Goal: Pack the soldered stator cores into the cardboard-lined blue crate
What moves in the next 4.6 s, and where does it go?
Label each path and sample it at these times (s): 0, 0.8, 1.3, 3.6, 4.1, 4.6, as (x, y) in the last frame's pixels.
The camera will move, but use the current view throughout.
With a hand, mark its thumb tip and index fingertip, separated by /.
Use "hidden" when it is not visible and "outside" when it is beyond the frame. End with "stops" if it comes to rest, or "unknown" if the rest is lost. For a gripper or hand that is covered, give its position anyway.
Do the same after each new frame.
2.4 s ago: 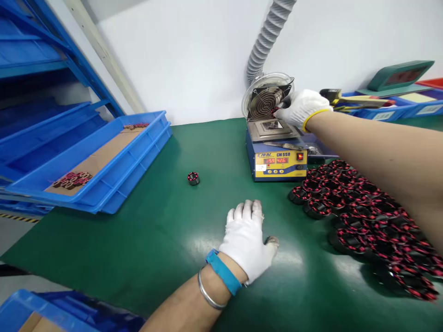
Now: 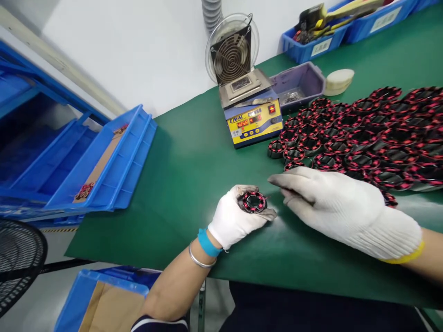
red and black wound stator core: (253, 201) (254, 203) (264, 191) (228, 60) (211, 171) (239, 77)
left hand: (275, 214)/(256, 190) (270, 208)/(256, 186) (259, 207)/(262, 207) (254, 190)/(242, 173) (222, 178)/(203, 163) (243, 185)/(222, 162)
right hand: (282, 193)/(267, 180) (274, 189)/(275, 188) (267, 198)/(266, 179) (222, 78)/(233, 63) (198, 174)/(210, 172) (237, 79)/(249, 68)

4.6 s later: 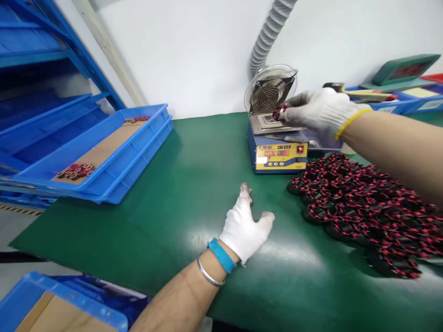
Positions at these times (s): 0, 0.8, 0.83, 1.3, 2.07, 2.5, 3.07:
red and black wound stator core: (280, 113) (283, 103) (283, 102) (289, 96) (294, 197) (307, 232) (302, 254)
left hand: (268, 214)/(243, 184) (276, 226)/(252, 191) (276, 226)/(252, 191) (273, 224)/(250, 190) (290, 229)/(270, 200) (309, 261)/(281, 208) (336, 294)/(309, 240)
right hand: (281, 115)/(290, 109) (280, 105)/(291, 108) (281, 105)/(291, 108) (285, 98)/(290, 96) (293, 202)/(296, 194) (302, 227)/(304, 228) unknown

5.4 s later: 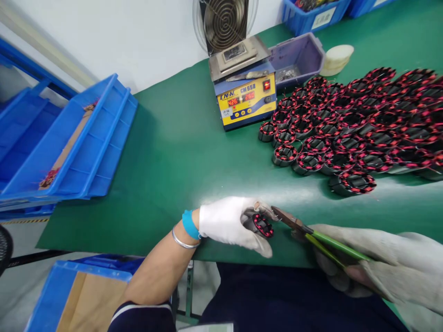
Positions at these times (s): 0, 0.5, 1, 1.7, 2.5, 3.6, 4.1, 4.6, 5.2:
red and black wound stator core: (262, 224) (259, 210) (309, 189) (325, 177) hidden hidden hidden hidden hidden
bunch of red and black stator cores: hidden hidden hidden (350, 166) (351, 166) (351, 167) (344, 173) (338, 173) (324, 165)
left hand: (272, 255)/(286, 224) (276, 238)/(275, 198) (321, 206)/(310, 176) (346, 205)/(322, 138) (357, 205)/(345, 137) (349, 198)/(341, 142) (342, 201)/(339, 148) (335, 204)/(332, 149) (322, 193)/(322, 144)

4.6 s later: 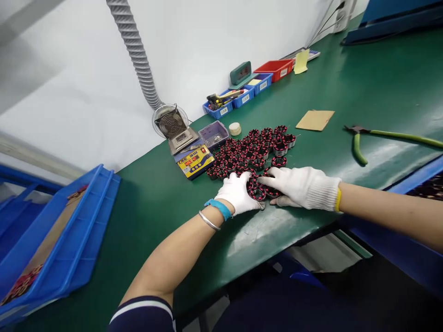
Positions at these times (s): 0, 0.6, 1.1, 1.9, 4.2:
bunch of red and black stator cores: (260, 187) (247, 186) (339, 161) hidden hidden
left hand: (264, 207)/(250, 175) (254, 203)/(242, 174) unknown
right hand: (268, 199)/(258, 179) (263, 198)/(252, 180) (372, 181)/(353, 153) unknown

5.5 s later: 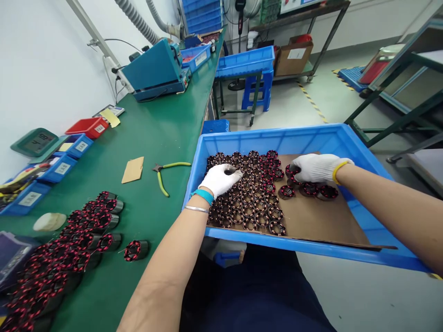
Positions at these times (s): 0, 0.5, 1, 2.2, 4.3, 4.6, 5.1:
bunch of red and black stator cores: (305, 186) (308, 196) (316, 184) (312, 187) hidden hidden hidden
bunch of red and black stator cores: hidden hidden hidden hidden (82, 262) (82, 262) (76, 271)
left hand: (241, 173)/(237, 174) (244, 175)/(240, 175) (244, 175)/(240, 177) (247, 182)/(241, 184) (99, 297)/(14, 299) (79, 299)/(20, 299) (85, 303)/(42, 279)
right hand: (292, 176)/(294, 173) (310, 215)/(309, 214) (311, 184)/(316, 165) (316, 193)/(304, 188) (165, 253)/(151, 229) (111, 275)/(92, 246) (76, 291)/(78, 257)

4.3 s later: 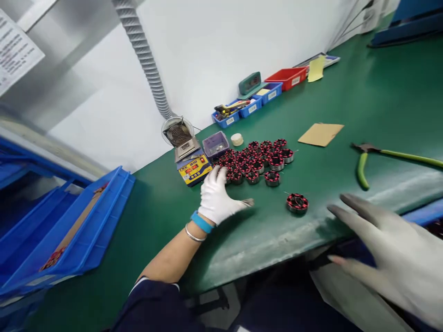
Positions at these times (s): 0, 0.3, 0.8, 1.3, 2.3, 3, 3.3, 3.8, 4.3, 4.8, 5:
bunch of red and black stator cores: (242, 173) (242, 173) (237, 176) (245, 190) (243, 197) (241, 196) (240, 204) (341, 203) hidden hidden hidden
left hand: (254, 204)/(229, 166) (235, 191)/(218, 167) (236, 196)/(227, 166) (239, 215)/(235, 180) (243, 215)/(236, 183) (242, 215)/(234, 186) (244, 223)/(234, 191) (359, 232)/(361, 185) unknown
right hand: (316, 231)/(315, 199) (257, 198)/(257, 170) (239, 187)/(245, 170) (250, 205)/(252, 186) (244, 210)/(243, 187) (242, 210)/(240, 194) (248, 219)/(242, 201) (382, 257)/(372, 212) unknown

